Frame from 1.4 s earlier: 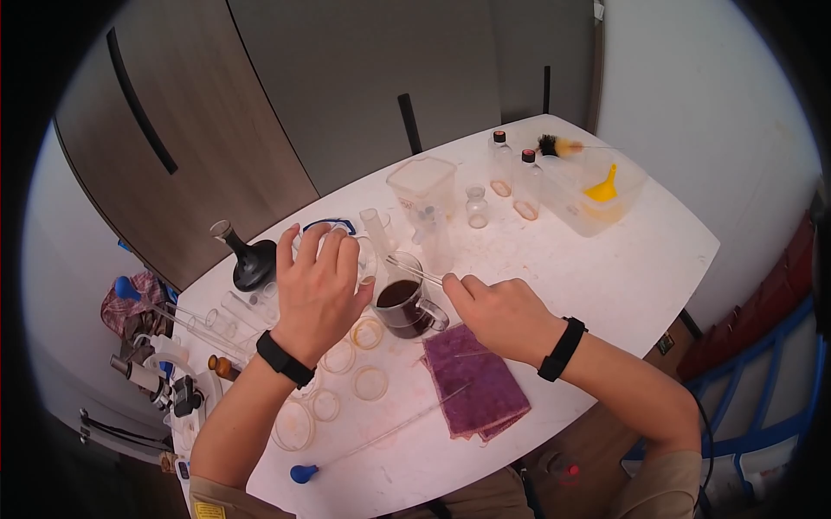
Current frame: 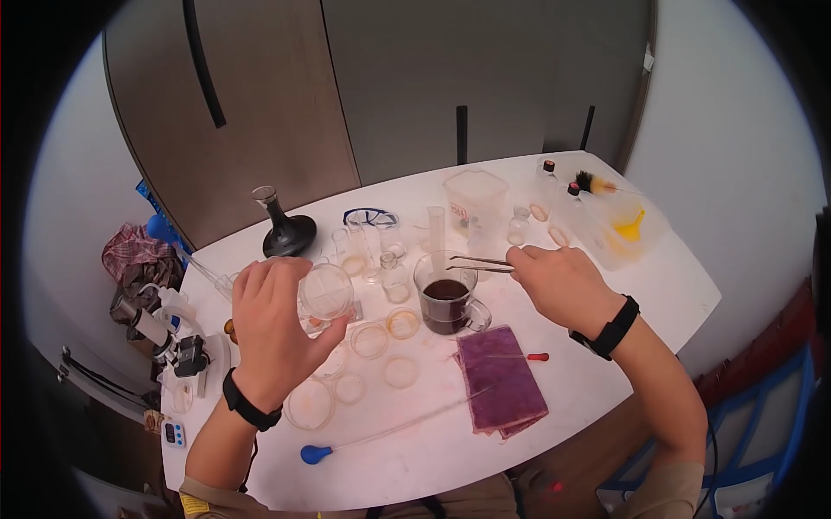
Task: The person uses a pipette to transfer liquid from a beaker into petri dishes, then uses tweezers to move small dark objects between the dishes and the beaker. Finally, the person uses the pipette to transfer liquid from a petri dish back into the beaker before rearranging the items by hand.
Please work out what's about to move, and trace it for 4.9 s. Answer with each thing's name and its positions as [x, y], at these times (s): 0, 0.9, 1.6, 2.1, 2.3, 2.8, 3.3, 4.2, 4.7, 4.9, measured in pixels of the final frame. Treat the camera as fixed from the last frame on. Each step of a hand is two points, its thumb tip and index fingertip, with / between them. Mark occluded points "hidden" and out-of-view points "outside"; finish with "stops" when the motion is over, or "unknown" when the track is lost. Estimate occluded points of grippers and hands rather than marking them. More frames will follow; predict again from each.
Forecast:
small clear petri dish: [325, 291] [223, 371] [226, 436] [240, 433] [243, 419] [255, 408] stops
metal tweezers: [488, 265] [467, 239] [599, 328] [590, 328] [591, 328] [581, 352] stops
large stained petri dish: [308, 404] [308, 404] [308, 404] [308, 404] [308, 404] [308, 404] [308, 404] [309, 403] [278, 399] [228, 412]
left hand: [328, 315]/[310, 275] [232, 393]/[197, 358] [237, 448]/[212, 420] [249, 447]/[229, 421] [252, 431]/[233, 406] [262, 424]/[244, 402] [258, 418]/[238, 395] [315, 424]/[285, 384] [288, 422]/[257, 379] [241, 431]/[208, 398]
right hand: [521, 275]/[528, 270] [516, 254]/[534, 253] [625, 338]/[629, 338] [615, 341]/[619, 335] [614, 341]/[619, 336] [611, 342]/[614, 323] [399, 429]/[386, 425] [328, 364]/[314, 334] [319, 362]/[308, 328] [291, 367]/[276, 338]

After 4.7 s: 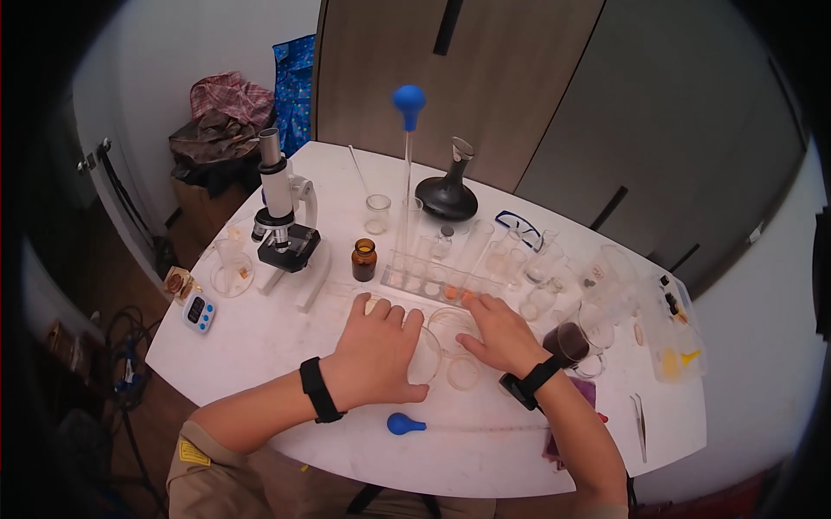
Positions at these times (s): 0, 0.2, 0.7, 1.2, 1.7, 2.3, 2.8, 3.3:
small clear petri dish: [359, 348] [359, 348] [359, 348] [365, 345] [396, 353] stops
large stained petri dish: [408, 356] [334, 341] [274, 351] [277, 351] [299, 352] [318, 349] stops
left hand: [417, 386]/[406, 327] [348, 372]/[326, 317] [287, 374]/[260, 333] [291, 377]/[265, 333] [314, 378]/[288, 330] [331, 374]/[309, 328] [332, 374]/[311, 326] [223, 310]/[201, 290]
right hand: [464, 339]/[469, 303] [438, 331]/[440, 295] [344, 323]/[352, 297] [346, 355]/[355, 308] [372, 361]/[381, 311] [446, 337]/[443, 292] [444, 347]/[445, 293] [447, 355]/[451, 293]

